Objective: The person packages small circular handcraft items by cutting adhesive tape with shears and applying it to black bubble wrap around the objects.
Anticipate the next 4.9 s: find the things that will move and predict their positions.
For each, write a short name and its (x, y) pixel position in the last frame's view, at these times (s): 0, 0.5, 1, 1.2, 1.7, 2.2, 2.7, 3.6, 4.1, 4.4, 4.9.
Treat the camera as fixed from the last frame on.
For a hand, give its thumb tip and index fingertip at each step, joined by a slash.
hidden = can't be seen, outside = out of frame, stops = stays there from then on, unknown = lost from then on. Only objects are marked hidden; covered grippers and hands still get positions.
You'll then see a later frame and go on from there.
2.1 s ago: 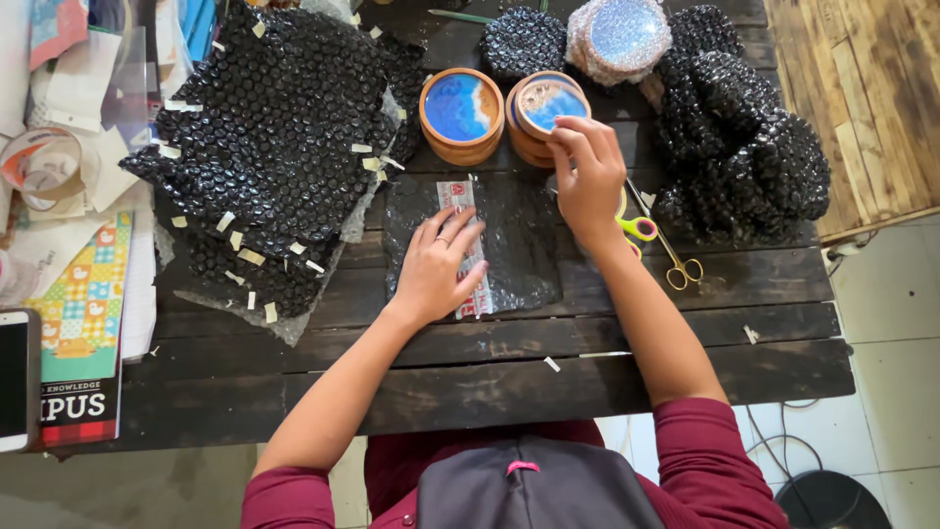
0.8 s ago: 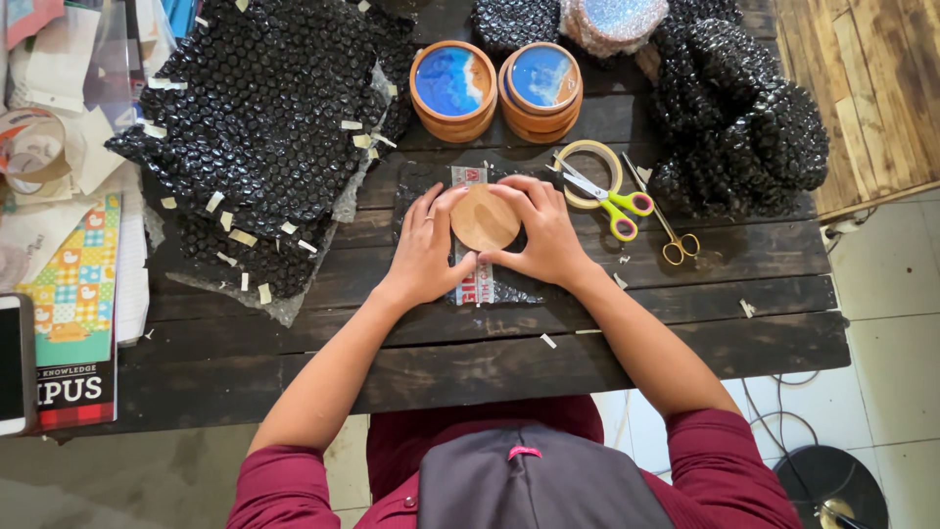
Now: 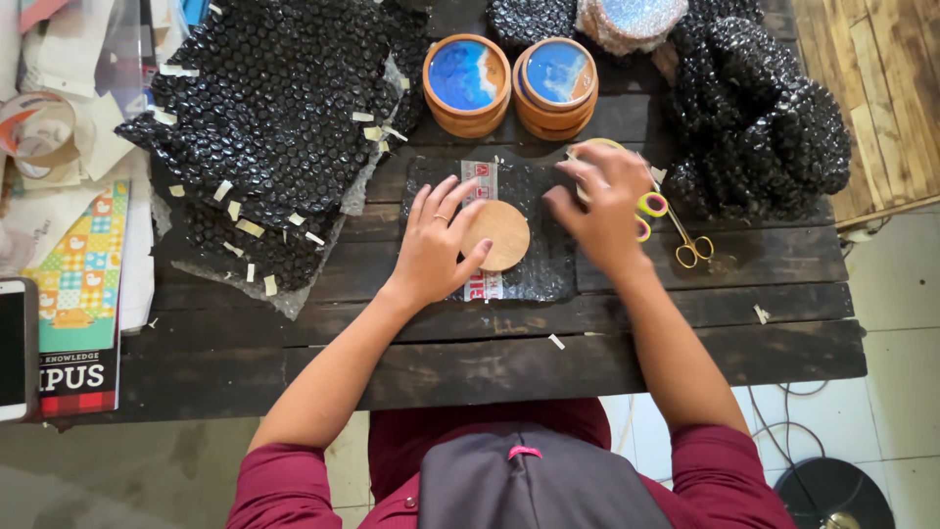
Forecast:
lime-green handled scissors: (629, 203) (619, 198) (620, 187) (606, 176) (607, 193) (616, 188) (640, 172) (560, 224) (549, 219) (599, 195) (520, 274)
roll of masking tape: (599, 166) (599, 166) (599, 166) (599, 166) (599, 166) (599, 166) (608, 143) (500, 200) (509, 198) (510, 201) (518, 192)
left hand: (489, 242)/(485, 202) (503, 260)/(505, 234) (501, 261)/(503, 235) (501, 260)/(503, 234) (501, 261)/(503, 236) (503, 265)/(504, 236) (511, 267)/(504, 232) (470, 203)/(465, 200) (469, 208)/(466, 209) stops
right hand: (551, 188)/(560, 166) (627, 192)/(631, 176) (632, 219)/(636, 195) (635, 197)/(634, 185) (621, 222)/(629, 193) (577, 231)/(623, 171) (589, 180)/(624, 167) (520, 230)/(529, 218) (530, 232)/(537, 202) (557, 249)/(558, 190) (515, 314)/(510, 310)

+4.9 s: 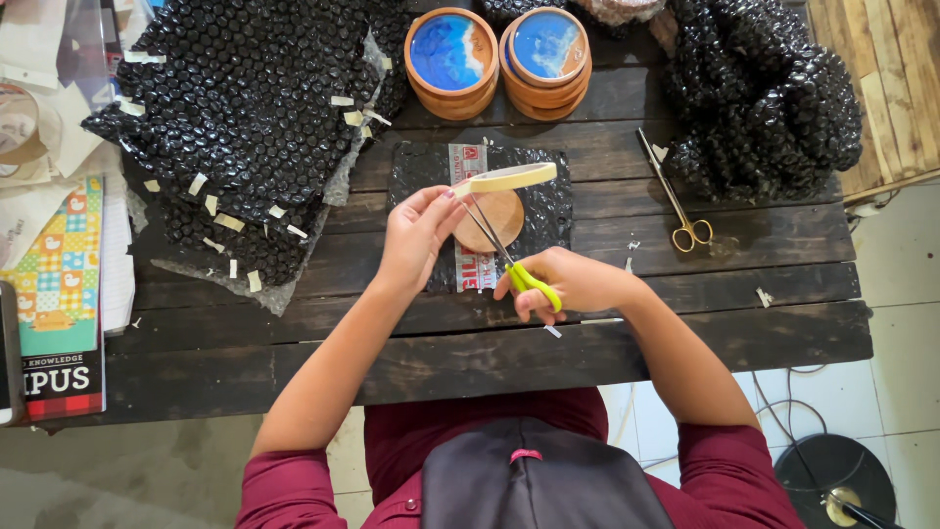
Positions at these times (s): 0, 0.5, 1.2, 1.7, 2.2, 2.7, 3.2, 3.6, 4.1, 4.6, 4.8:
lime-green handled scissors: (511, 266) (506, 254) (504, 252) (501, 256) (513, 266) (572, 308) (555, 318) (528, 302) (548, 210) (519, 221) (516, 221)
roll of masking tape: (511, 178) (531, 183) (529, 219) (532, 217) (526, 219) (501, 231) (500, 229) (491, 229) (464, 233) (463, 261) (471, 257)
left hand: (453, 194)/(457, 190) (470, 204)/(474, 201) (468, 208)/(473, 208) (467, 209)/(472, 209) (463, 213)/(466, 210) (463, 210)/(470, 209) (458, 209)/(462, 210) (459, 197)/(461, 196) (470, 192)/(470, 184) (470, 217)/(479, 202) (471, 209)/(482, 199)
right hand: (509, 307)/(505, 302) (502, 298)/(500, 279) (494, 296)/(490, 273) (494, 300)/(492, 282) (504, 314)/(512, 298) (587, 368)/(588, 318) (576, 384)/(562, 347) (544, 358)/(519, 339) (574, 252)/(566, 203) (547, 266)/(537, 218) (538, 271)/(528, 216)

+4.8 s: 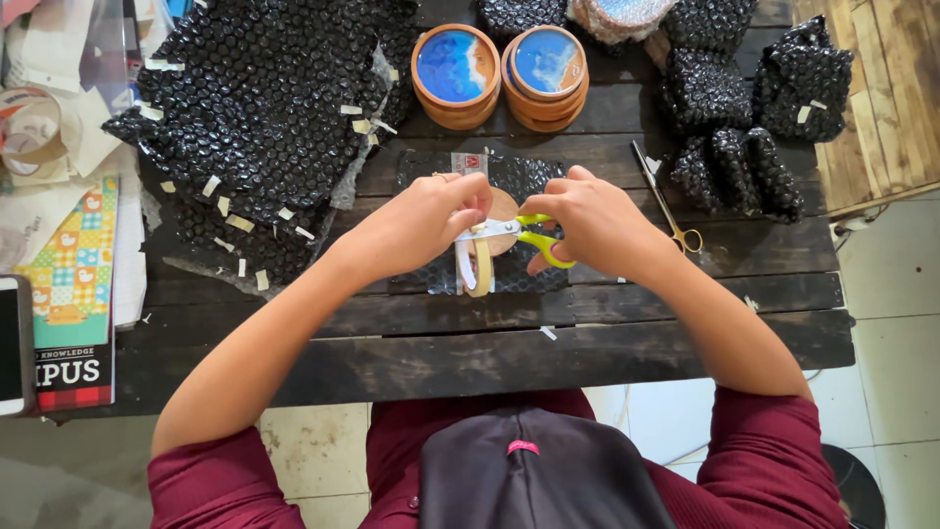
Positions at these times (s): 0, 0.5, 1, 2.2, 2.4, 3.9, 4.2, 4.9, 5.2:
lime-green handled scissors: (517, 228) (515, 228) (513, 222) (512, 187) (579, 190) (605, 203) stops
roll of masking tape: (473, 262) (470, 265) (469, 258) (426, 225) (422, 229) (372, 235) stops
black bubble-wrapped parcel with tape tabs: (803, 87) (803, 87) (803, 87) (803, 87) (803, 87) (779, 65) (757, 73) (763, 58) (763, 58)
bunch of black bubble-wrapped parcels: (756, 173) (756, 173) (756, 173) (756, 173) (756, 173) (756, 173) (756, 173) (747, 154) (813, 141)
small strip of masking tape: hidden hidden hidden (403, 158) (394, 169) (323, 199) (328, 199) stops
left hand: (475, 216)/(485, 206) (481, 213)/(491, 210) (479, 207)/(489, 203) (393, 148)/(396, 147) (385, 157)/(389, 161) (321, 194)/(321, 198) (325, 191)/(325, 197) stops
right hand: (536, 277)/(529, 224) (536, 284)/(531, 225) (557, 258)/(541, 231) (503, 238)/(530, 196) (591, 229)/(602, 204) (785, 62)/(815, 47) (759, 56)/(782, 47) (730, 188)/(766, 139) (868, 139)/(856, 130)

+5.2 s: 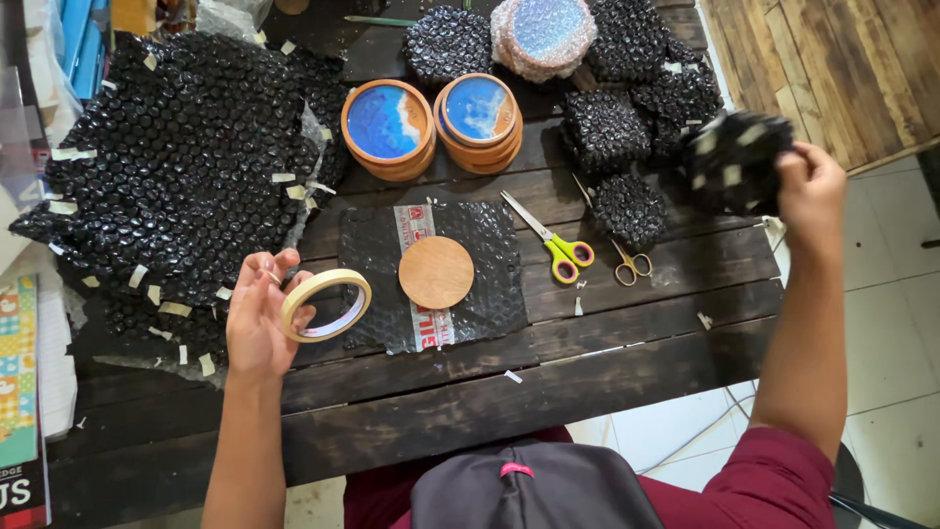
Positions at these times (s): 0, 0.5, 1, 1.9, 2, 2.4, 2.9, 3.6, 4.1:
slim gold-handled scissors: (615, 242) (615, 242) (615, 242) (615, 242) (615, 242) (615, 242) (615, 242) (621, 256) (582, 257)
bunch of black bubble-wrapped parcels: (737, 163) (714, 173) (714, 168) (704, 177) (699, 174) (711, 163) (683, 165) (652, 194) (652, 194)
right hand: (787, 156)/(776, 147) (750, 165)/(735, 172) (711, 187)/(717, 163) (668, 206)/(694, 163) (668, 207)/(687, 164) (676, 194)/(698, 156) (660, 201)/(678, 167) (620, 272)/(627, 252) (613, 282)/(605, 276)

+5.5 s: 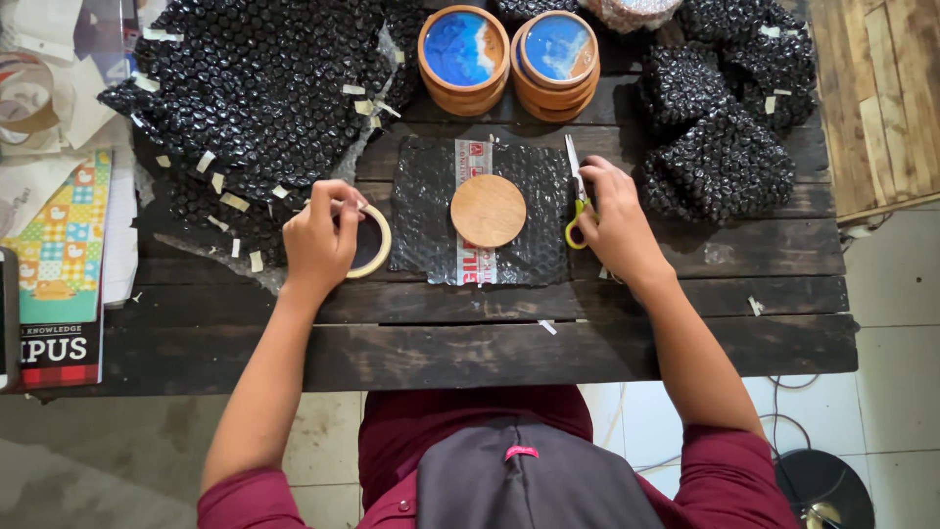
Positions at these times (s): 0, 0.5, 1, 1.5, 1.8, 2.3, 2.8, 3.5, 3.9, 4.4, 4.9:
lime-green handled scissors: (580, 201) (592, 200) (607, 197) stops
left hand: (355, 199)/(349, 199) (480, 188)/(481, 184) (485, 209)/(489, 207) (479, 215)/(480, 214) (465, 204)/(469, 202) (476, 187)/(479, 184) (478, 185)/(480, 181) (486, 169)/(487, 165) (488, 168)/(488, 165) (493, 170)/(493, 159) (483, 171)/(481, 174)
right hand: (588, 213)/(580, 172) (569, 167)/(573, 150) (528, 182)/(550, 150) (487, 226)/(489, 200) (494, 229)/(489, 222) (411, 264)/(409, 256) (434, 237)/(427, 241) (479, 223)/(485, 214) (480, 222)/(489, 211) (492, 216)/(490, 204) (497, 221)/(495, 205)

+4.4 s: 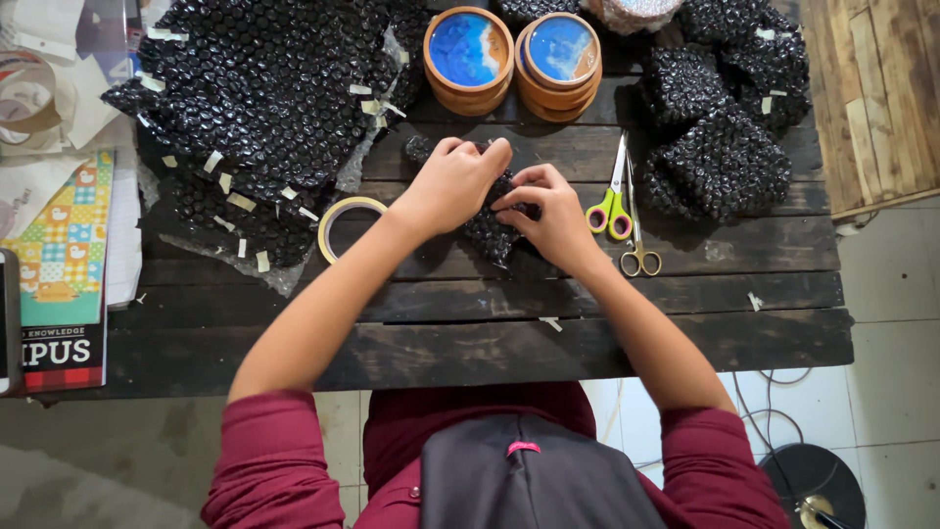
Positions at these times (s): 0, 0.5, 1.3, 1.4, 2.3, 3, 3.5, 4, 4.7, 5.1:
small strip of masking tape: hidden hidden hidden hidden (496, 212) (506, 194) (499, 188) (499, 185) hidden hidden
left hand: (499, 171)/(499, 160) (492, 172)/(489, 175) (493, 224)/(504, 220) (491, 221)/(499, 218) (493, 213)/(491, 198) (495, 228)/(498, 209) (499, 231)/(496, 206) stops
right hand: (498, 216)/(496, 204) (503, 221)/(501, 205) (532, 243)/(517, 170) (531, 241)/(514, 172) (501, 214)/(505, 207) (509, 194)/(519, 195) (501, 195)/(514, 194) (505, 196)/(521, 185) (505, 197)/(528, 177) (501, 196)/(541, 173)

